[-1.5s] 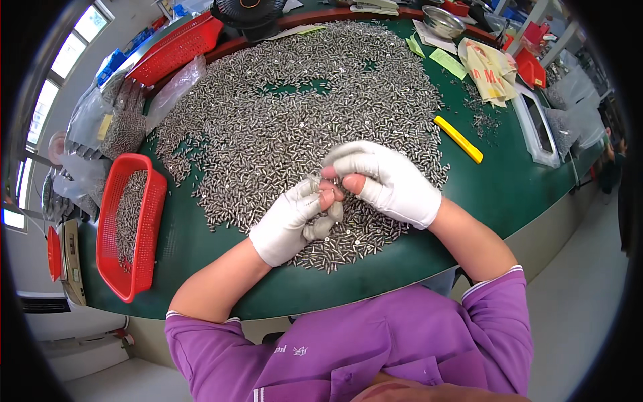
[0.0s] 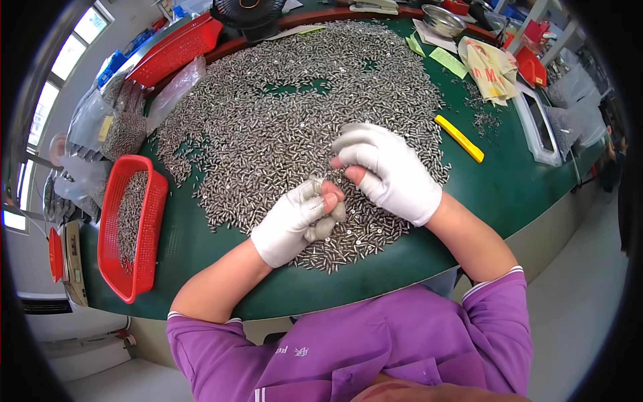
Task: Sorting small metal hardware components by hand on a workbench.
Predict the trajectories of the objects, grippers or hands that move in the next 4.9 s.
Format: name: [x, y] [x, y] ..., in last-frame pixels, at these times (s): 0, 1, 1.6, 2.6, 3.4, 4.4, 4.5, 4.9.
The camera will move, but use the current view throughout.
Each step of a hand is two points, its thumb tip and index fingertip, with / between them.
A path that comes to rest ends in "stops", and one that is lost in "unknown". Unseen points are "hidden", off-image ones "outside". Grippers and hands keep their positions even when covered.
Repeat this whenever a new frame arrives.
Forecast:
left hand: [330, 195]/[337, 196] [326, 189]/[341, 192] [321, 187]/[335, 196] [329, 198]/[337, 192] [327, 188]/[334, 198] [330, 195]/[334, 193] [327, 192]/[333, 197] [318, 186]/[331, 197]
right hand: [347, 178]/[338, 161] [345, 198]/[343, 180] [359, 184]/[353, 172] [343, 205]/[340, 187] [356, 185]/[349, 165] [344, 186]/[340, 170] [355, 178]/[351, 166] [350, 183]/[353, 173]

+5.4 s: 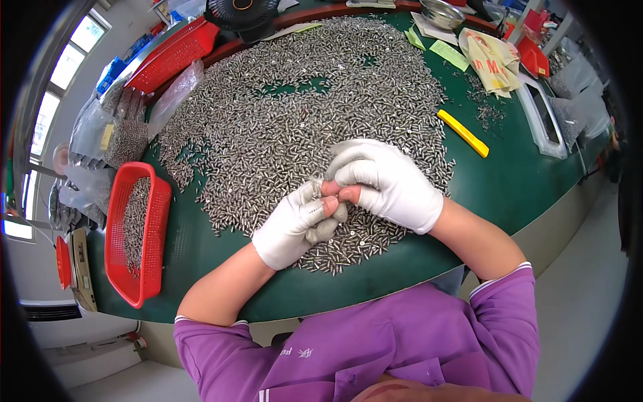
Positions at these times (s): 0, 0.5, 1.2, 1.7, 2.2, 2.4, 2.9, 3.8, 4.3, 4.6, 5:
left hand: [331, 197]/[337, 195] [316, 186]/[332, 199] [318, 178]/[332, 195] [277, 148]/[302, 172] [91, 196]/[111, 190] [114, 219]/[118, 213] [145, 251]/[148, 244] [165, 242]/[157, 239] [156, 245]/[151, 248] [159, 240]/[153, 243] [160, 234]/[152, 243]
right hand: [341, 202]/[338, 184] [351, 187]/[348, 178] [359, 181]/[357, 167] [362, 165]/[361, 158] [354, 167]/[355, 160] [353, 169]/[353, 162] [353, 172]/[353, 166] [351, 171]/[352, 163] [341, 170]/[341, 162] [339, 161]/[341, 153] [351, 128]/[355, 118]

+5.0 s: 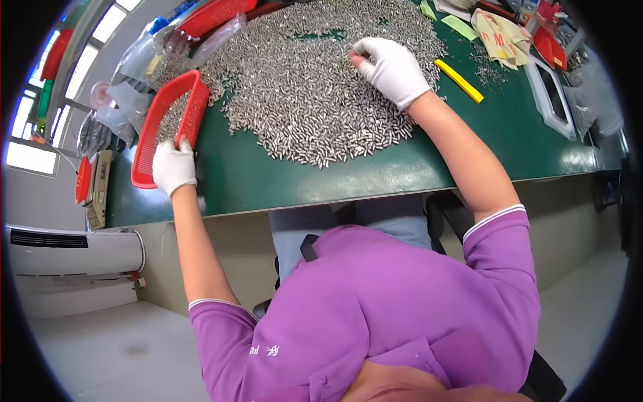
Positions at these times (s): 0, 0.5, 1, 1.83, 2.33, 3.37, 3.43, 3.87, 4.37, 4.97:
left hand: [183, 137]/[174, 146] [183, 133]/[174, 141] [180, 136]/[170, 140] [333, 86]/[328, 82] [328, 102]/[332, 112] [290, 74]/[306, 74] [293, 79]/[307, 79] [304, 86]/[319, 89] [314, 87]/[325, 91] [308, 88]/[326, 95]
right hand: [353, 59]/[358, 54] [354, 58]/[359, 50] [355, 48]/[355, 42] [334, 84]/[332, 76] [372, 28]/[374, 21] [337, 109]/[333, 103] [337, 107]/[336, 101] [331, 80]/[332, 76] [330, 92]/[327, 81] [343, 102]/[336, 92]

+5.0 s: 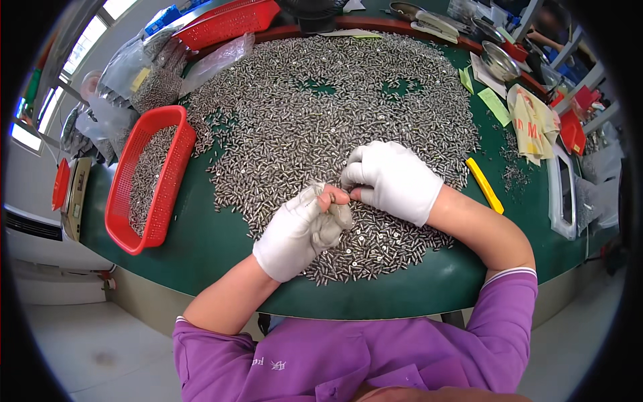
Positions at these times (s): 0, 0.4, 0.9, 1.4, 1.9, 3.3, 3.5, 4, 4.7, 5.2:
left hand: [321, 191]/[341, 199] [320, 190]/[341, 198] [335, 199]/[343, 194] [324, 189]/[340, 192] [327, 193]/[340, 187] [326, 191]/[341, 190] [333, 195]/[340, 190] [316, 183]/[336, 195] [308, 180]/[327, 186] [316, 187]/[327, 185]
right hand: [356, 197]/[350, 182] [353, 205]/[348, 191] [343, 199]/[342, 186] [357, 195]/[351, 181] [349, 191]/[345, 179] [346, 188]/[346, 180] [338, 198]/[336, 189] [350, 200]/[347, 190] [351, 187]/[352, 178] [357, 180]/[357, 171]

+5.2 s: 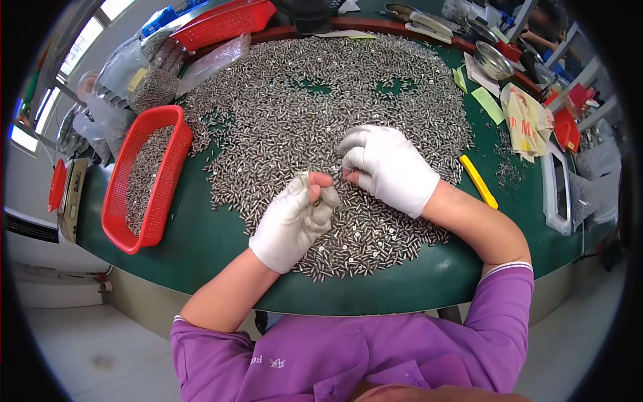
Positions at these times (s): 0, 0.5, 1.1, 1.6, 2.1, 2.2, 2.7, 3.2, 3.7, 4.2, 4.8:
left hand: [312, 184]/[324, 182] [314, 184]/[325, 184] [328, 186]/[334, 193] [324, 185]/[339, 188] [321, 185]/[337, 192] [318, 182]/[337, 190] [326, 188]/[336, 191] [333, 196]/[341, 192] [319, 185]/[338, 195] [317, 185]/[335, 189] [332, 195]/[341, 194]
right hand: [353, 177]/[352, 168] [352, 183]/[349, 173] [358, 180]/[356, 167] [345, 186]/[345, 172] [357, 185]/[353, 171] [357, 185]/[354, 172] [341, 193]/[345, 178] [342, 199]/[338, 188] [357, 183]/[355, 173] [360, 181]/[359, 174] [346, 190]/[342, 178]

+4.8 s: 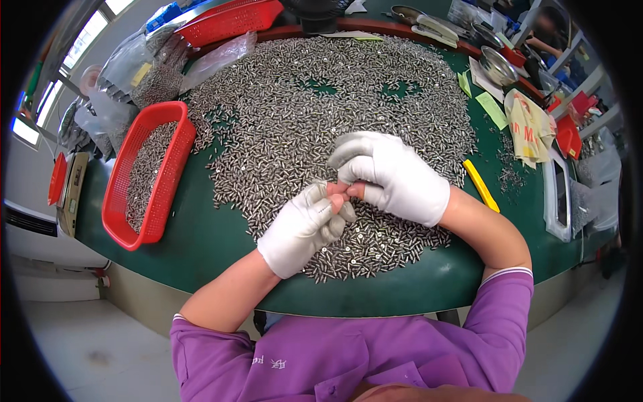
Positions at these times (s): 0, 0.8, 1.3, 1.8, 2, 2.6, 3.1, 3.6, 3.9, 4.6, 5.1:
left hand: [336, 196]/[345, 195] [316, 178]/[336, 187] [316, 176]/[331, 181] [314, 191]/[330, 204] [315, 203]/[329, 214] [331, 215]/[341, 231] [336, 216]/[340, 243] [322, 207]/[345, 208] [339, 230]/[344, 234] [328, 214]/[345, 223] [332, 218]/[339, 231]
right hand: [351, 192]/[347, 179] [357, 177]/[356, 170] [363, 179]/[361, 170] [368, 205]/[368, 198] [367, 201]/[369, 195] [358, 226]/[359, 211] [344, 235]/[340, 216] [357, 213]/[361, 204] [347, 235]/[347, 223] [354, 223]/[356, 212] [354, 223]/[351, 206]

